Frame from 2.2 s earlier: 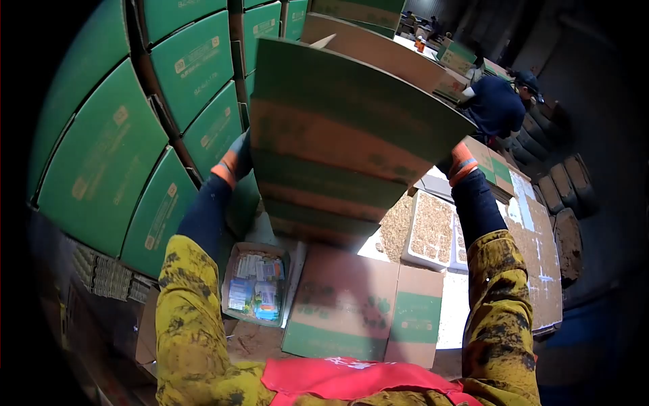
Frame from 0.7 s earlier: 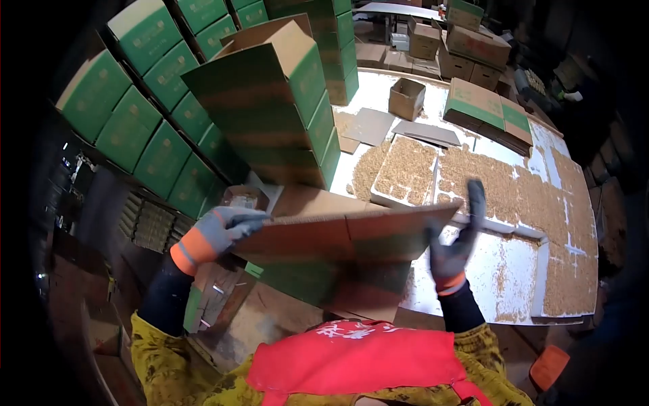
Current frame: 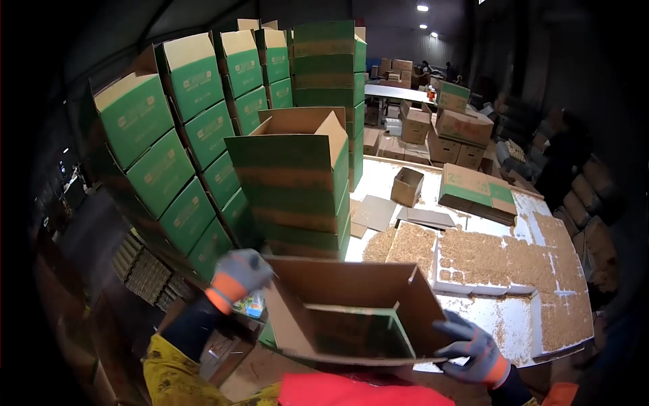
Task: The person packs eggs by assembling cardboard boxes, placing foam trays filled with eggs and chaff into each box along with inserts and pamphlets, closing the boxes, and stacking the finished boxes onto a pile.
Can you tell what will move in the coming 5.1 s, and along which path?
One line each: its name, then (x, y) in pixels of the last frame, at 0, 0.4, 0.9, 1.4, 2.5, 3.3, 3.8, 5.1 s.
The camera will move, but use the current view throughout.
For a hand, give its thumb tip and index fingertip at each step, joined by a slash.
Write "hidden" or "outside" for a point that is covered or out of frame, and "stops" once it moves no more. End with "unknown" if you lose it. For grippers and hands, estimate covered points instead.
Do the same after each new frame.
green and brown cardboard box: (350, 310) (357, 302) (358, 311) (354, 298) (374, 311) (369, 314) (356, 332) (372, 320)
white foam tray with chaff: (489, 261) (489, 261) (489, 261) (489, 261) (495, 307) (507, 333) (413, 314) (372, 321)
left hand: (271, 269)/(260, 272) (329, 261)/(333, 281) (316, 279)/(299, 273) (286, 295)/(293, 286) (326, 289)/(309, 275) (320, 282)/(320, 262) (322, 277)/(322, 266) (317, 287)/(313, 281)
right hand: (441, 366)/(441, 357) (382, 329)/(389, 304) (440, 298)/(436, 289) (408, 342)/(414, 328) (483, 293)/(497, 294) (515, 369)/(516, 361) (477, 339)/(482, 316) (435, 231)/(434, 218)

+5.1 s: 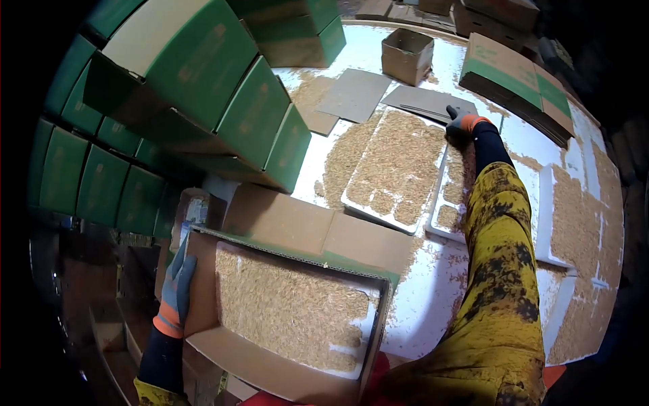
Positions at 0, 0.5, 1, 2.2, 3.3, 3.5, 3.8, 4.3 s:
green and brown cardboard box: (284, 310) (284, 315) (284, 304) (293, 299) (293, 302) (307, 294) (303, 294) (293, 310)
grey-brown cardboard insert sheet: (428, 105) (456, 179) (515, 189) (458, 242) (306, 291) (312, 295) (312, 295) (300, 325)
grey-brown cardboard insert sheet: hidden (412, 156) (453, 184) stops
left hand: (190, 266)/(194, 249) (192, 269)/(194, 248) (164, 256)/(180, 243) (165, 222)/(166, 220) (175, 297)/(184, 277) (191, 290)/(204, 272) (233, 296)/(240, 277) (293, 377)/(312, 335)
right hand: (446, 130)/(447, 107) (470, 221)/(469, 212) (521, 302)/(535, 268) (410, 369)/(429, 343) (296, 353)/(270, 328) (322, 387)/(277, 364) (372, 364)/(394, 310) (425, 316)/(435, 293)

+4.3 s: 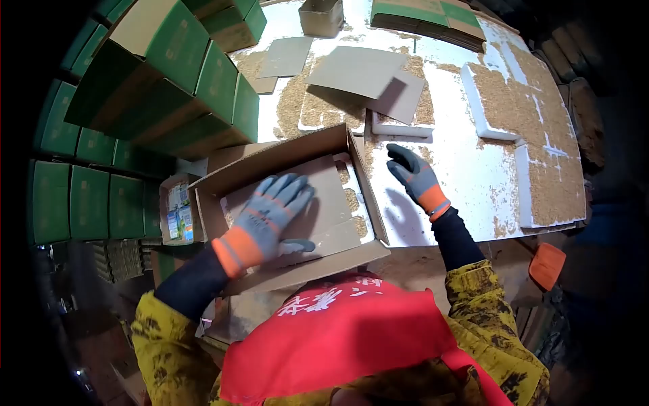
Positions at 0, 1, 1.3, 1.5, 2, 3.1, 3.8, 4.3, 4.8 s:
green and brown cardboard box: (289, 208) (285, 207) (285, 207) (285, 207) (285, 207) (285, 207) (285, 207) (285, 207) (318, 212)
white foam tray with chaff: (411, 107) (462, 176) (479, 219) (480, 220) (478, 227) (377, 206) (296, 266) (229, 269) (229, 269)
grey-brown cardboard insert sheet: (299, 213) (307, 218) (307, 218) (306, 215) (307, 221) (133, 171) (155, 178) (281, 208) (307, 251)
grey-brown cardboard insert sheet: (357, 71) (277, 61) stops
left hand: (309, 246)/(310, 189) (273, 227)/(281, 197) (286, 229)/(288, 194) (309, 220)/(293, 178) (317, 219)/(297, 171) (128, 231)/(103, 217) (141, 261)/(118, 239) (186, 261)/(198, 234) (206, 261)/(204, 229)
right hand: (391, 165)/(391, 149) (486, 213)/(485, 209) (483, 259)/(478, 248) (481, 258)/(476, 247) (481, 263)/(479, 253) (513, 274)/(516, 247) (374, 263)/(417, 245) (350, 245)/(356, 162) (307, 293)/(287, 278)

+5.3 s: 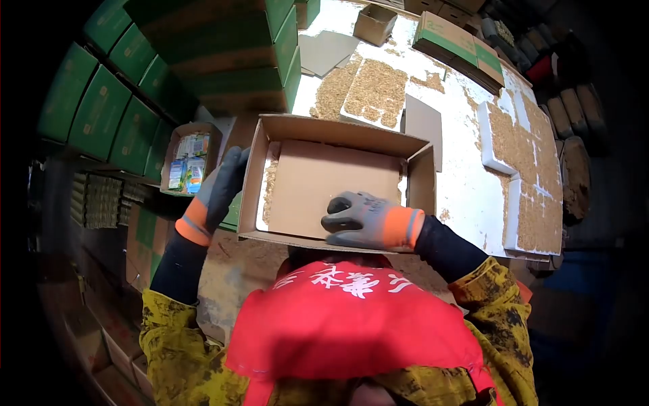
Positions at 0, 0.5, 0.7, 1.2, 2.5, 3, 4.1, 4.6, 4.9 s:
green and brown cardboard box: (337, 185) (334, 193) (330, 196) (376, 150) outside outside stops
green and brown cardboard box: (245, 156) (245, 156) (245, 156) (245, 156) (245, 156) (295, 170) (322, 141) (274, 163) (263, 152)
left hand: (236, 149)/(264, 148) (291, 185)/(281, 174) (290, 192)/(276, 179) (293, 160)/(297, 131) (150, 22)/(145, 17) (246, 157)/(233, 140) (230, 115)/(236, 115) (242, 122)/(229, 119) (220, 101)/(233, 122)
right hand: (336, 241)/(332, 221) (381, 222)/(381, 201) (381, 216)/(424, 177) (450, 195)/(464, 163) unknown

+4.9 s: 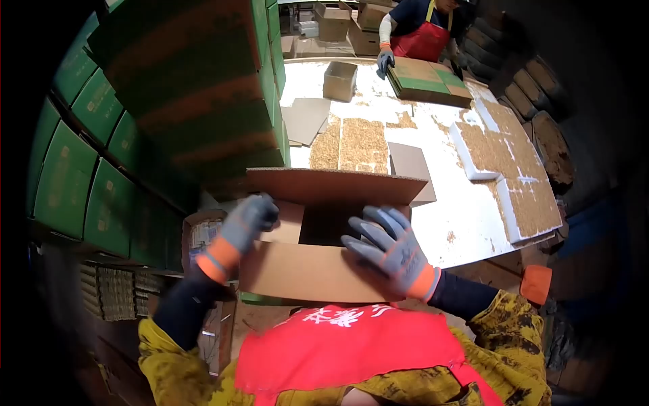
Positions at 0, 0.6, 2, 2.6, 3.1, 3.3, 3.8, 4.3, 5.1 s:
green and brown cardboard box: (324, 239) (357, 235) (323, 234) (298, 248) (307, 246) (317, 246) (320, 243) (324, 234) (305, 248)
white foam tray with chaff: (362, 145) (362, 145) (397, 153) (437, 154) (369, 213) (329, 231) (315, 231) (333, 241) (333, 241)
left hand: (266, 200)/(275, 214) (283, 218)/(260, 187) (267, 214)/(249, 208) (236, 231)/(235, 227) (258, 220)/(257, 206) (247, 221)/(258, 215) (246, 219)/(250, 214) (255, 218)/(256, 213) (235, 220)/(238, 222)
right hand: (364, 258)/(351, 233) (425, 216)/(424, 195) (427, 134)/(419, 133) (467, 184)/(468, 172) (448, 220)/(442, 199) (390, 221)/(394, 198) (353, 219)/(362, 206) (416, 214)/(416, 202) (507, 230)/(515, 222)

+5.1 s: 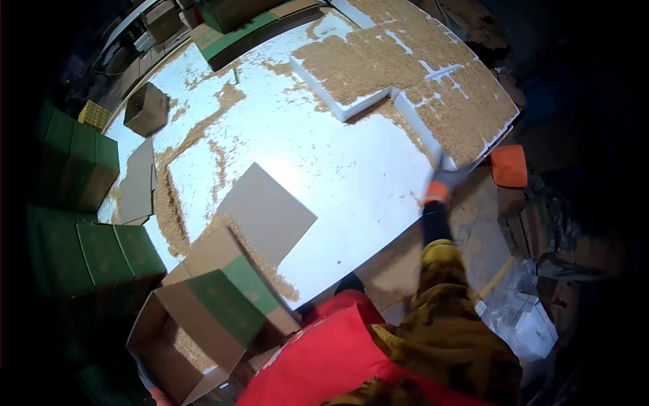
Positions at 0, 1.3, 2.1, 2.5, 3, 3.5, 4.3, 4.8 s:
green and brown cardboard box: (198, 335) (197, 344) (190, 351) (190, 351) (190, 351) (190, 351) (185, 354) (198, 336)
white foam tray with chaff: (456, 120) (174, 362) (182, 337) (203, 340) (203, 340) (203, 340) (203, 340) hidden
grey-brown cardboard insert sheet: (264, 215) hidden hidden hidden (271, 205) (278, 186) (183, 383) (186, 360)
small colourful pamphlet: hidden hidden hidden (156, 355) (152, 345) (126, 381) hidden hidden
left hand: (138, 359)/(143, 352) (143, 370)/(137, 355) (147, 372)/(141, 363) (155, 349)/(156, 354) (155, 356)/(145, 350) (132, 388)/(132, 383) (149, 396)/(148, 381) (174, 367)/(162, 350)
right hand: (440, 165)/(449, 149) (223, 382)/(189, 375) (190, 363)/(195, 344) (164, 370)/(165, 357) (271, 213)/(292, 169) (290, 175)/(294, 159) (203, 394)/(190, 388) (216, 358)/(191, 341)

